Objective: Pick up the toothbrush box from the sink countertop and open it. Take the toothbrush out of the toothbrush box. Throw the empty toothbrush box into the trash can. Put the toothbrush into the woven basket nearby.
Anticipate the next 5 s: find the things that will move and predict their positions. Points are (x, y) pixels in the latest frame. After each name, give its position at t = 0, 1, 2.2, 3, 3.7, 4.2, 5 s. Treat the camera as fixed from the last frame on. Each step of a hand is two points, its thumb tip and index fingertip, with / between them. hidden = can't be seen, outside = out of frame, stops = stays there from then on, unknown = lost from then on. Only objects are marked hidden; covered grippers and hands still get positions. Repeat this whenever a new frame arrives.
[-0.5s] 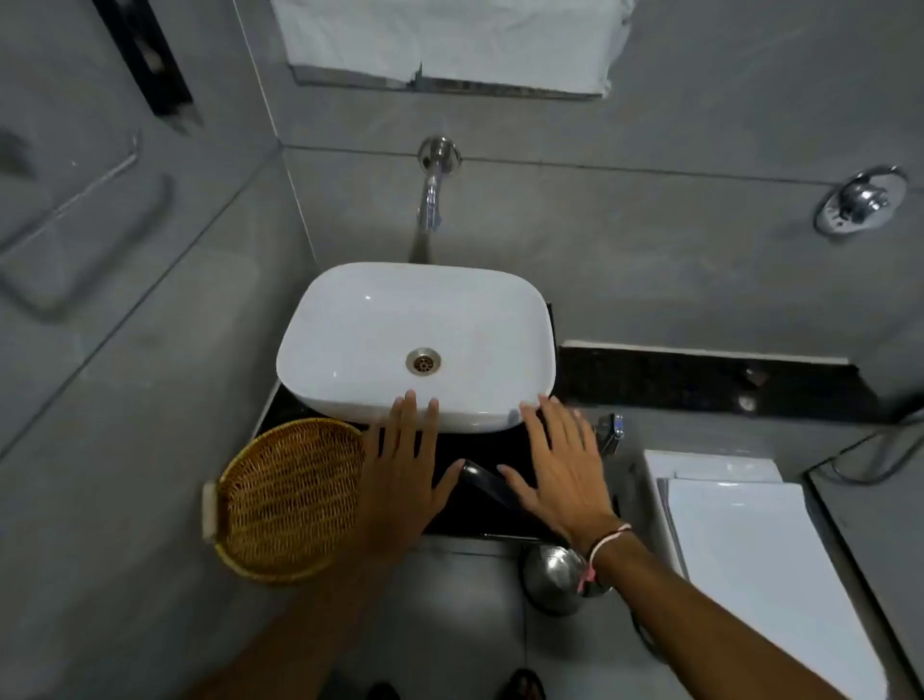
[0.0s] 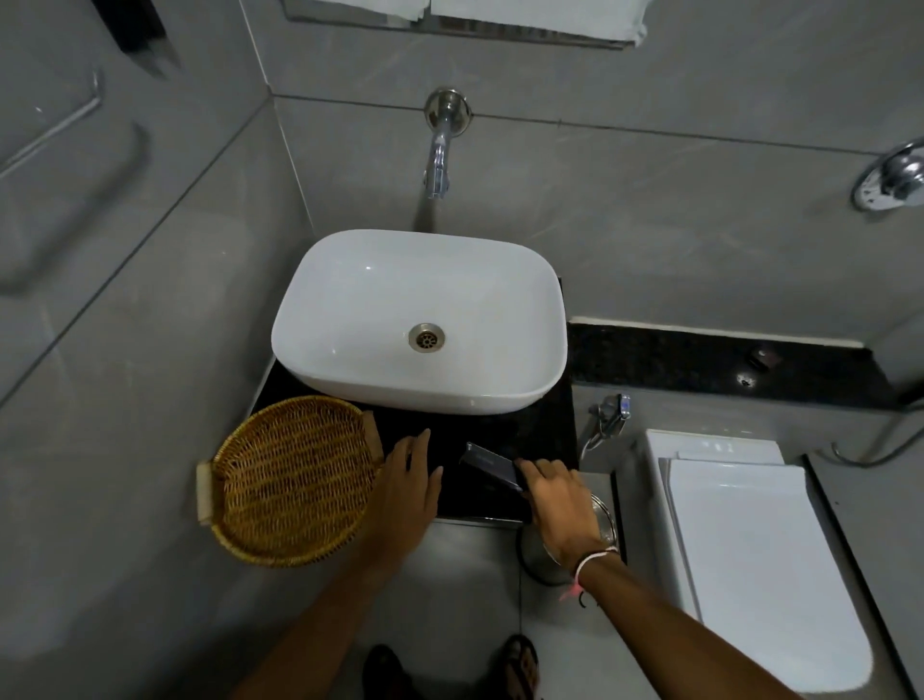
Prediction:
dark gray toothbrush box: (504, 472) (520, 418) (537, 414) (659, 506) (635, 513) (602, 517) hidden
white toothbrush: hidden hidden (434, 457) (518, 447) (627, 419) (637, 408) (489, 432)
small red and blue toothpaste tube: hidden hidden (444, 459) (508, 460) (625, 428) (633, 418) (486, 446)
left hand: (438, 468)/(427, 436) (442, 459)/(456, 436) (428, 469)/(431, 459) (500, 454)/(502, 448) (615, 426)/(620, 413) (622, 413)/(625, 403) (475, 428)/(483, 411)
right hand: (536, 502)/(521, 458) (546, 434)/(503, 402) (563, 435)/(527, 400) (646, 552)/(671, 515) (620, 520)/(623, 522) (621, 542)/(627, 543) (522, 455)/(516, 442)

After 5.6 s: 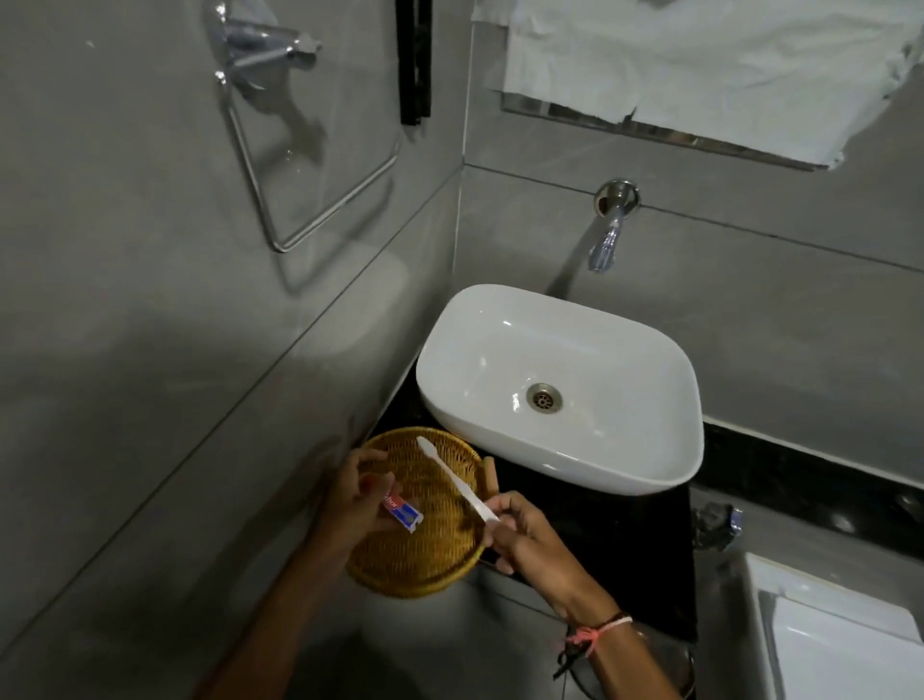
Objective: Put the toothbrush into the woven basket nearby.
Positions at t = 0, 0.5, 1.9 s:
white toothbrush: (461, 483) (452, 459) (425, 464)
small red and blue toothpaste tube: (400, 509) (422, 515) (401, 506)
left hand: (389, 478)/(388, 459) (424, 498)/(410, 467) (401, 491)/(387, 457)
right hand: (487, 519)/(480, 523) (472, 498)/(455, 499) (432, 484)/(435, 473)

